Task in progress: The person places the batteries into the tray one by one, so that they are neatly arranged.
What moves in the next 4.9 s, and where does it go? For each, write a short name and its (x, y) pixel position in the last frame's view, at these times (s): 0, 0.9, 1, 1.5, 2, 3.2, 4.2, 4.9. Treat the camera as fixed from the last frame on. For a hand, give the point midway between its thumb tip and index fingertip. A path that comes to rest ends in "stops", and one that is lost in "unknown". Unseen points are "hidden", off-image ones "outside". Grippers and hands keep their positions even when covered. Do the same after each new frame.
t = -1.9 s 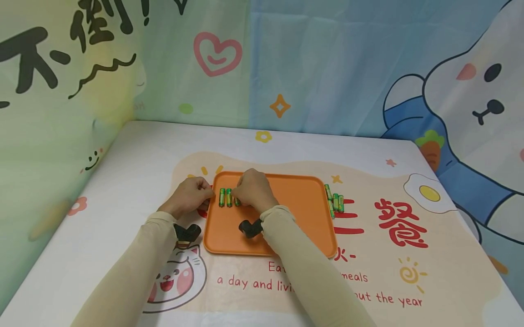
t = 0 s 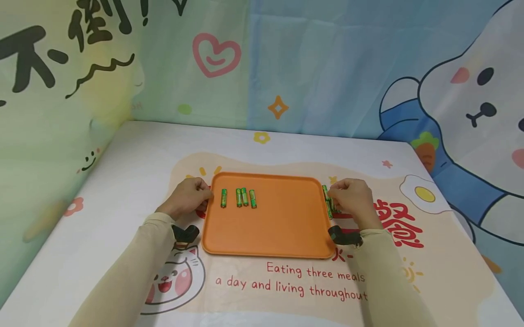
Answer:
green battery: (339, 204) (338, 204) (338, 204) (340, 208) (324, 194) (276, 194) (263, 196) (261, 197)
right hand: (333, 190) (342, 197) (341, 198) (340, 201) (328, 190) (281, 190) (267, 190) (263, 193)

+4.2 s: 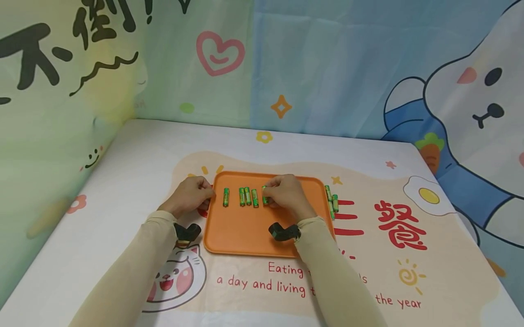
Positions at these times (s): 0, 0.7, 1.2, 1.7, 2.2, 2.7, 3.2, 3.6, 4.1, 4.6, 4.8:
green battery: (242, 196) (242, 196) (242, 196) (235, 197) stops
green battery: (248, 195) (248, 195) (248, 195) (241, 196) stops
green battery: (255, 198) (255, 198) (253, 198) (246, 198) stops
green battery: (265, 195) (263, 197) (259, 198) (253, 198) stops
right hand: (269, 190) (265, 192) (262, 194) (257, 194) (254, 196) (257, 195) (268, 189) (312, 185) (343, 196) (340, 198) (339, 199)

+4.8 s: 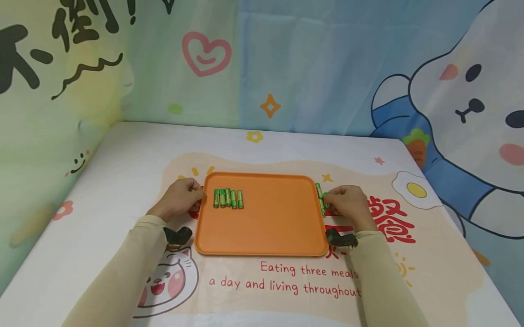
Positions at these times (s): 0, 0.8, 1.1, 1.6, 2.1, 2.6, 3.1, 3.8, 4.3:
green battery: (326, 201) (327, 204) (330, 202) (312, 195) (280, 192) (265, 193) (257, 194) (251, 196) (249, 196)
right hand: (330, 196) (330, 199) (332, 197) (317, 189) (286, 187) (270, 189) (262, 190) (256, 191) (253, 191)

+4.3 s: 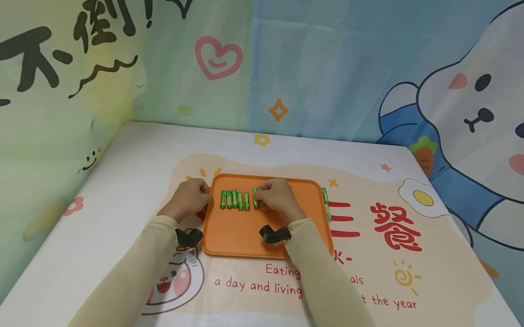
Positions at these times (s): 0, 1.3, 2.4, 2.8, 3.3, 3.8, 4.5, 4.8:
right hand: (260, 193) (260, 199) (261, 197) (275, 193) (326, 187) (334, 204) (332, 211) (334, 215)

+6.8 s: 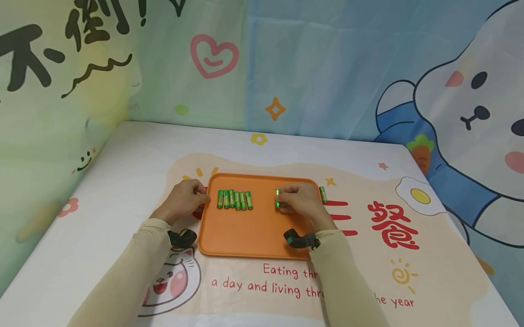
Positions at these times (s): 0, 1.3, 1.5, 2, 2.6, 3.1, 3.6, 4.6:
green battery: (278, 199) (259, 197) (258, 197) (256, 198) stops
right hand: (283, 194) (264, 191) (263, 191) (260, 193) (260, 193) (260, 194) (260, 194) (317, 176)

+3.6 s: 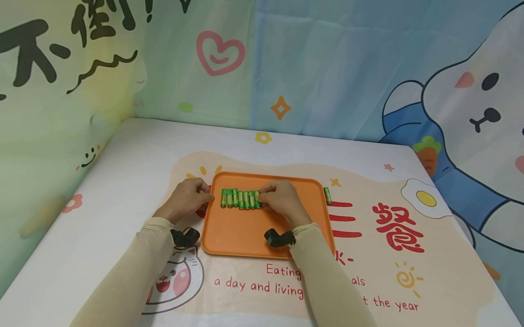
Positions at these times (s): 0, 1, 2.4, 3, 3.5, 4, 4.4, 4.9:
green battery: (327, 195) (327, 195) (328, 199) (324, 193) (307, 190) (291, 195) (280, 197) (272, 197)
right hand: (264, 194) (322, 176) (331, 196) (326, 188) (311, 187) (294, 190) (285, 193) (277, 193)

